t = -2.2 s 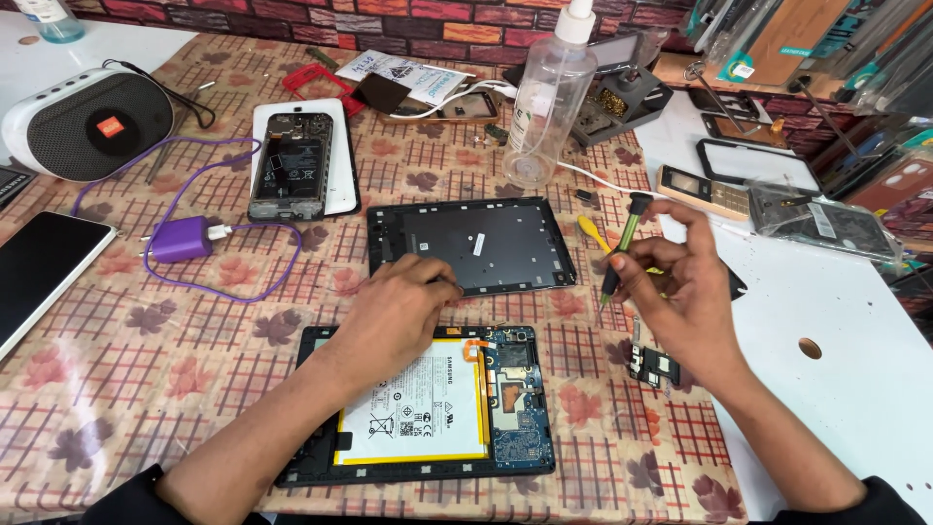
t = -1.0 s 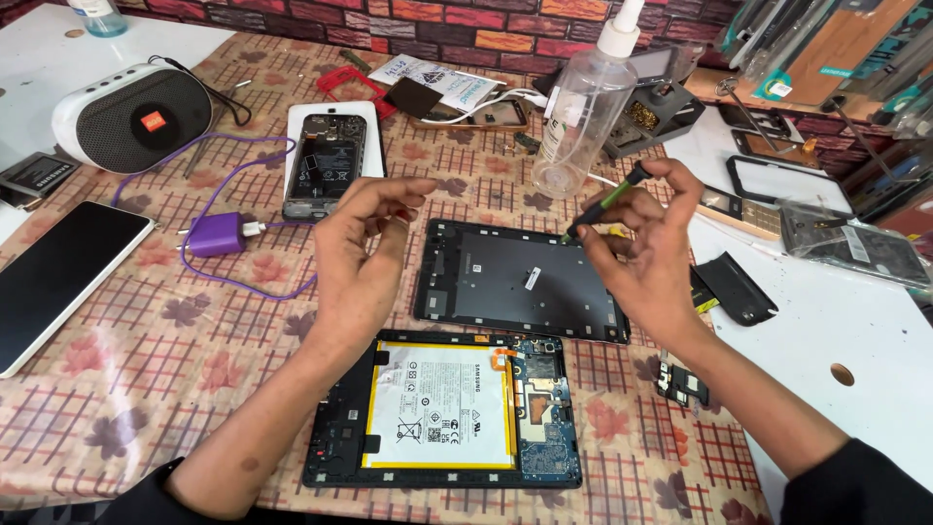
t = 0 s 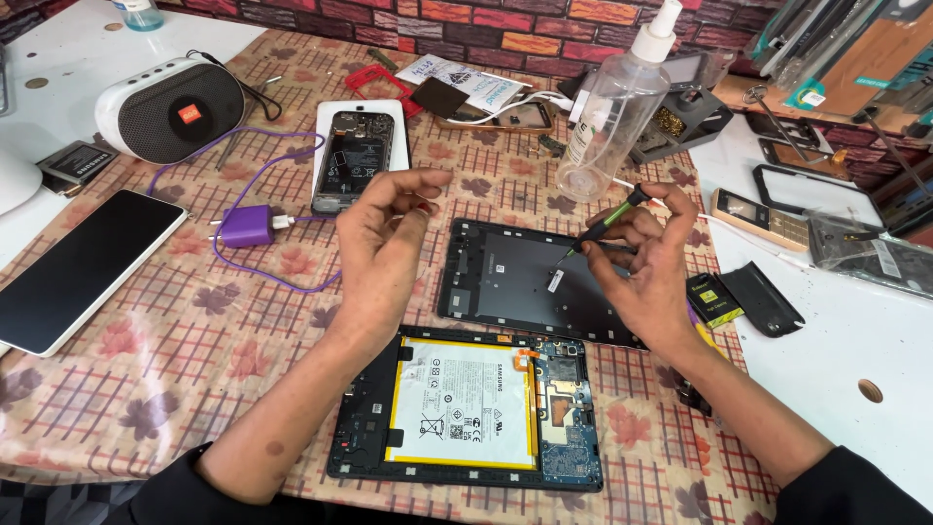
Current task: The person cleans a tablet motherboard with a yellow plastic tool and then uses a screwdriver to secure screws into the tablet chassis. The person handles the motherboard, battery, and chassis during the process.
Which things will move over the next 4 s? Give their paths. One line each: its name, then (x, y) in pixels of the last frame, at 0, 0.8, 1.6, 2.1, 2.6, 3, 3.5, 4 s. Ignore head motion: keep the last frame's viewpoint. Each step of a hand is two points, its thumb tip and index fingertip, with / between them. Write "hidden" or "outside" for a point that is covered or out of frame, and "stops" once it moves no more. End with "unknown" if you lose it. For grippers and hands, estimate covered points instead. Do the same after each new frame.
green and black screwdriver: (605, 222) (588, 436) (549, 387) (518, 336) (638, 278) (606, 301) (599, 305) (601, 309)
open tablet chassis with white battery: (466, 407) (466, 406) (483, 437) (472, 438) (437, 396) (446, 395) (459, 398) (460, 396)
left hand: (423, 213)/(445, 181) (492, 420)/(507, 352) (449, 479)/(480, 454) (569, 467)/(586, 438) (543, 392)/(557, 367) (450, 470)/(544, 338) (501, 470)/(552, 331) (540, 436)/(556, 344)
right hand: (595, 251)/(644, 189) (593, 486)/(568, 411) (595, 393)/(534, 356) (552, 332)/(500, 304) (627, 306)/(627, 271) (607, 314)/(645, 248) (592, 327)/(624, 264) (597, 329)/(630, 267)

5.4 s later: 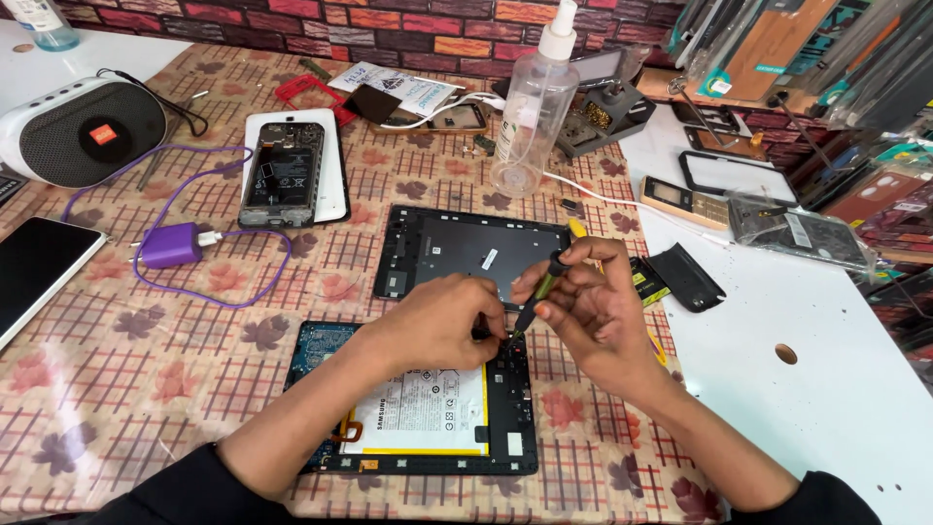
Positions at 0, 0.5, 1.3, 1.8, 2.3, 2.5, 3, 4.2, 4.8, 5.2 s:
green and black screwdriver: (538, 295) (552, 301) (552, 302) (556, 296) (580, 285) (568, 308) (560, 311) (556, 319) (557, 303) (557, 311)
left hand: (489, 348)/(494, 339) (500, 323)/(509, 312) (502, 332)/(506, 323) (503, 341)/(513, 333) (506, 319)/(502, 313) (481, 287)/(487, 276) (481, 290)/(498, 277) (511, 360)/(518, 349) (511, 366)/(524, 356) (511, 367)/(519, 356)
right hand: (542, 314)/(561, 264) (549, 324)/(579, 272) (549, 324)/(580, 270) (554, 318)/(593, 263) (571, 310)/(620, 252) (558, 331)/(593, 267) (551, 335)/(586, 273) (556, 344)/(576, 288) (554, 327)/(582, 262) (547, 340)/(581, 275)

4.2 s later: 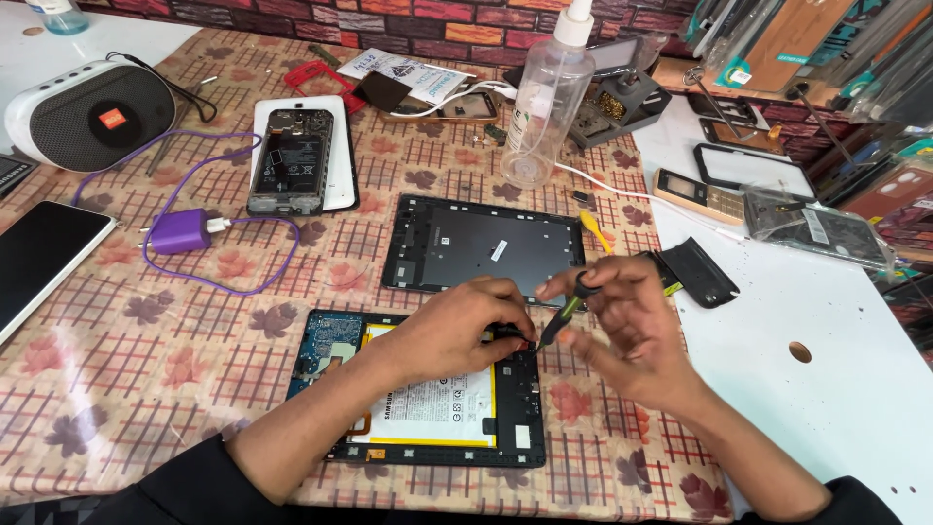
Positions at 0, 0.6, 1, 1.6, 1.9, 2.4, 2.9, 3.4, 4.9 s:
green and black screwdriver: (564, 312) (566, 296) (566, 304) (579, 297) (588, 296) (568, 317) (567, 320) (567, 325) (563, 332)
left hand: (518, 353)/(525, 342) (518, 358)/(531, 349) (517, 360)/(526, 349) (527, 365)/(530, 348) (519, 355)/(530, 336) (479, 271)/(477, 261) (472, 271)/(474, 264) (499, 306)/(506, 287) (518, 375)/(524, 365)
right hand: (564, 337)/(586, 281) (562, 320)/(592, 255) (555, 333)/(591, 269) (578, 318)/(609, 260) (586, 317)/(622, 256) (566, 341)/(589, 281) (565, 345)/(592, 285) (559, 356)/(586, 295) (565, 369)/(589, 313)

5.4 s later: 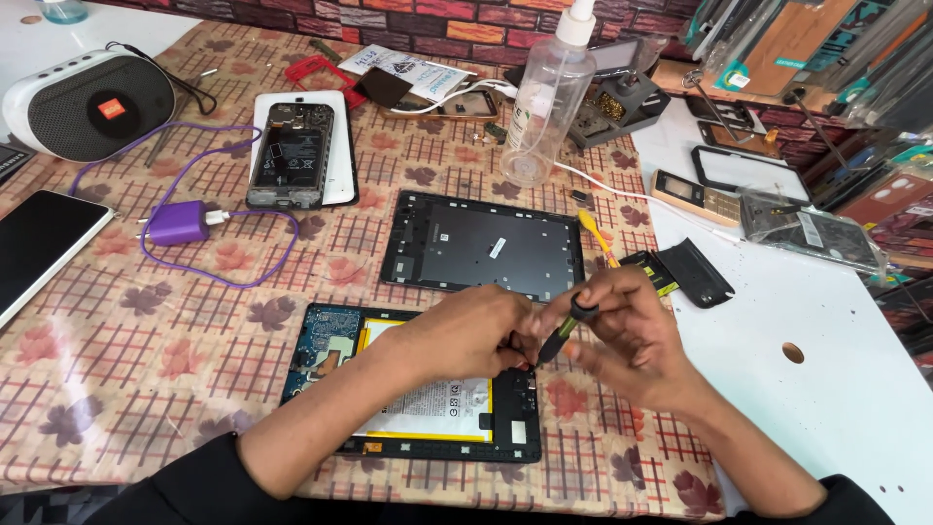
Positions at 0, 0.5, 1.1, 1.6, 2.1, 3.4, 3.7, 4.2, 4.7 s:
green and black screwdriver: (564, 328) (559, 324) (611, 289) (608, 296) (610, 298) (601, 301) (598, 301) (604, 300) (606, 297)
left hand: (517, 363)/(524, 359) (521, 381)/(523, 365) (527, 372)/(537, 350) (519, 372)/(533, 355) (515, 371)/(526, 352) (520, 372)/(535, 350) (513, 378)/(517, 372) (517, 368)/(532, 351) (512, 377)/(513, 368)
right hand: (567, 349)/(580, 306) (555, 364)/(581, 297) (607, 307)/(658, 241) (604, 313)/(653, 238) (607, 312)/(657, 237) (591, 320)/(641, 247) (587, 319)/(637, 245) (593, 315)/(645, 242) (594, 315)/(646, 243)

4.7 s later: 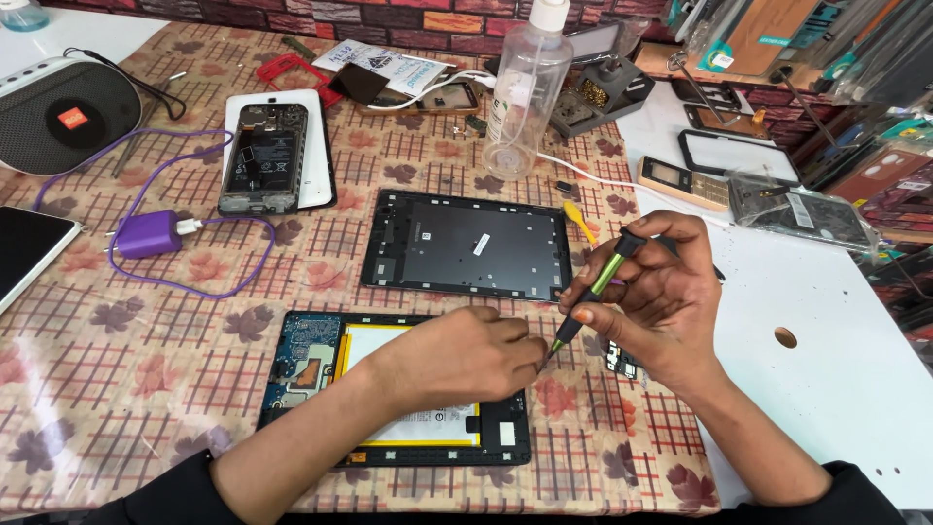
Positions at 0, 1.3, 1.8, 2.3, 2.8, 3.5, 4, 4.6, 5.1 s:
green and black screwdriver: (595, 289) (554, 317) (557, 315) (579, 299) (552, 323) (541, 332) (548, 326) (551, 327) (549, 316)
left hand: (504, 373)/(506, 364) (514, 379)/(513, 362) (519, 376)/(509, 359) (499, 275)/(491, 268) (472, 264)/(476, 221) (497, 340)/(501, 314) (502, 367)/(502, 334) (498, 376)/(511, 362) (503, 372)/(520, 354)
right hand: (583, 307)/(633, 232) (559, 337)/(578, 286) (560, 335)/(583, 284) (582, 306)/(625, 249) (553, 343)/(583, 287) (552, 351)/(566, 300) (551, 346)/(571, 288) (555, 353)/(588, 291) (550, 341)/(577, 273)

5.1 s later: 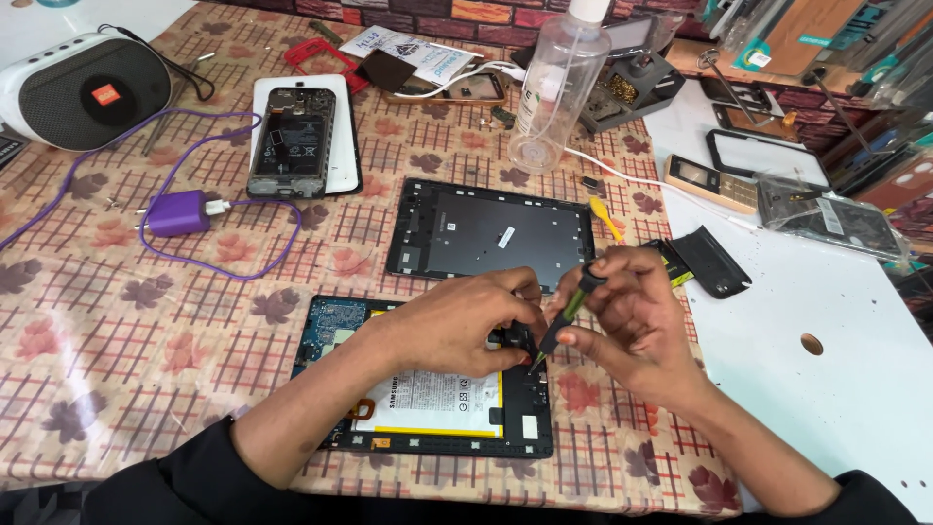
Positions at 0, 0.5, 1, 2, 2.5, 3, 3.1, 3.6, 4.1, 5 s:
green and black screwdriver: (569, 312) (579, 310) (594, 303) (574, 318) (573, 324) (567, 328) (570, 328) (571, 323) (602, 304) (567, 351)
left hand: (519, 366)/(536, 350) (521, 381)/(528, 363) (525, 369)/(533, 343) (522, 372)/(526, 362) (519, 369)/(523, 360) (519, 371)/(526, 358) (518, 371)/(524, 363) (517, 377)/(526, 368) (527, 377)/(544, 341) (514, 306)/(522, 290)
right hand: (568, 337)/(600, 270) (580, 332)/(612, 275) (590, 327)/(629, 263) (566, 345)/(609, 277) (565, 353)/(606, 290) (563, 371)/(590, 304) (563, 353)/(597, 296) (573, 344)/(603, 293) (606, 316)/(650, 259) (569, 371)/(598, 295)

